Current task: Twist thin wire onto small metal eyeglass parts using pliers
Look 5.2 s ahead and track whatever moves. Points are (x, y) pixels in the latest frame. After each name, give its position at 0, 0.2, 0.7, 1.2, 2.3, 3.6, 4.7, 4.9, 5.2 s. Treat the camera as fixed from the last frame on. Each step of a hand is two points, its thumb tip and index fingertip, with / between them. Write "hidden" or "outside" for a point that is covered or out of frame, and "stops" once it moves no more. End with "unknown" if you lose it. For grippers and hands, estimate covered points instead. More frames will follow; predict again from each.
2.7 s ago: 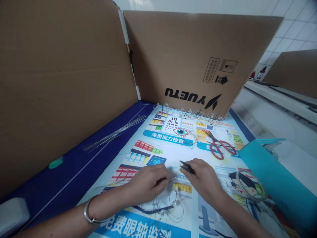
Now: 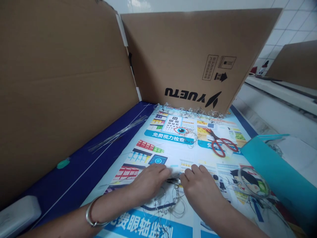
yellow-handled needle-nose pliers: (179, 181) (178, 182) (178, 183) (177, 183) (172, 182) (172, 183) stops
looped thin wire piece with small metal parts: (169, 202) (168, 203) (168, 204) (168, 204) (159, 205) stops
left hand: (163, 177)/(165, 180) (163, 177)/(166, 180) (163, 178)/(165, 180) (161, 177)/(162, 180) (158, 174)/(157, 177) (158, 176)/(159, 180) (157, 179)/(158, 182) stops
right hand: (187, 182)/(186, 184) (186, 182)/(185, 183) (186, 184)/(185, 185) (186, 184)/(184, 185) (178, 183)/(177, 183) (181, 187)/(179, 187) (179, 185)/(178, 184) stops

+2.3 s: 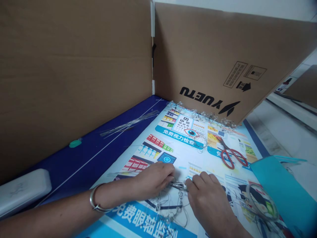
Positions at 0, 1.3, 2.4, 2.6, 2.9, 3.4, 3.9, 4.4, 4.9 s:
left hand: (172, 176)/(170, 179) (172, 178)/(173, 182) (169, 180)/(170, 184) (170, 180)/(170, 184) (171, 179)/(170, 183) (173, 179)/(171, 184) (172, 178)/(171, 183) (174, 180)/(174, 186) (177, 178)/(174, 185)

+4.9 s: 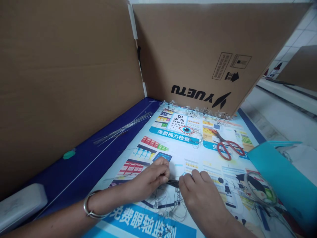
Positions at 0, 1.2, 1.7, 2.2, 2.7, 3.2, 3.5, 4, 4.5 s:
yellow-handled needle-nose pliers: (178, 184) (180, 185) (180, 186) (182, 191) (181, 188) stops
looped thin wire piece with small metal parts: (168, 204) (169, 204) (170, 205) (171, 213) (170, 209) (170, 205) stops
left hand: (169, 175)/(166, 183) (172, 178)/(168, 185) (168, 179)/(168, 186) (164, 192)/(168, 198) (168, 177)/(168, 184) (168, 177)/(167, 184) (167, 178)/(168, 186) (166, 181)/(169, 187) (169, 179)/(169, 187)
right hand: (185, 188)/(184, 187) (185, 188)/(184, 185) (186, 188)/(186, 188) (188, 193)/(188, 196) (190, 190)/(188, 191) stops

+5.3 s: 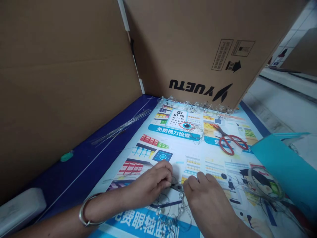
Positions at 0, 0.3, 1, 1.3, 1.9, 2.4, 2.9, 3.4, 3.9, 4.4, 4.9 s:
yellow-handled needle-nose pliers: (182, 188) (181, 188) (192, 185) (196, 188) (195, 181) (193, 174) stops
looped thin wire piece with small metal parts: (172, 210) (171, 209) (170, 202) (171, 203) (172, 200) (170, 203) (168, 204) (169, 208) (171, 210) (172, 213) (171, 214)
left hand: (169, 180)/(168, 187) (167, 182)/(168, 188) (165, 178)/(165, 183) (164, 179)/(168, 181) (165, 177)/(168, 181) (166, 180)/(170, 181) (163, 179)/(166, 181) (163, 182)/(172, 188) (172, 180)/(176, 187) (173, 185)/(176, 188) (174, 185)/(176, 188)
right hand: (191, 192)/(189, 194) (192, 190)/(189, 194) (203, 187)/(203, 188) (205, 190)/(203, 190) (197, 187)/(196, 176) (179, 197)/(178, 193) (182, 194)/(181, 193) (184, 187)/(182, 192) stops

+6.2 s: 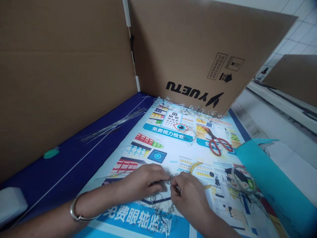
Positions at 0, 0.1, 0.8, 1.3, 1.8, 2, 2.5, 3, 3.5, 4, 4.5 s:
left hand: (165, 188)/(172, 182) (165, 190)/(173, 180) (160, 189)/(163, 194) (160, 188)/(162, 193) (165, 188)/(163, 192) (163, 189)/(166, 191) (166, 186)/(166, 190) (168, 186)/(169, 190) (165, 188)/(169, 193) (167, 184)/(167, 191) (168, 183)/(169, 189)
right hand: (178, 188)/(176, 190) (178, 187)/(175, 188) (176, 186)/(172, 185) (176, 186)/(173, 186) (172, 183)/(170, 189) (172, 182)/(169, 186) (172, 182)/(172, 184) (179, 191)/(176, 186) (181, 189)/(180, 188) stops

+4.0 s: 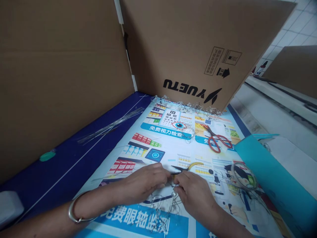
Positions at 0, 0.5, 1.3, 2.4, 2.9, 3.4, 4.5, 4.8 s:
yellow-handled needle-nose pliers: (187, 170) (187, 170) (189, 169) (190, 170) (183, 179) (181, 179) stops
looped thin wire piece with small metal parts: (164, 204) (164, 205) (166, 194) (165, 192) (164, 195) stops
left hand: (163, 183)/(163, 190) (164, 182)/(165, 188) (157, 175)/(163, 179) (157, 178)/(165, 179) (156, 176)/(162, 179) (157, 178)/(160, 183) (160, 176)/(160, 182) (158, 178)/(160, 185)
right hand: (179, 188)/(178, 187) (178, 188)/(176, 187) (191, 174)/(188, 168) (188, 177)/(189, 171) (183, 185)/(185, 181) (183, 185)/(184, 180) (183, 185)/(183, 179) (185, 184)/(183, 177)

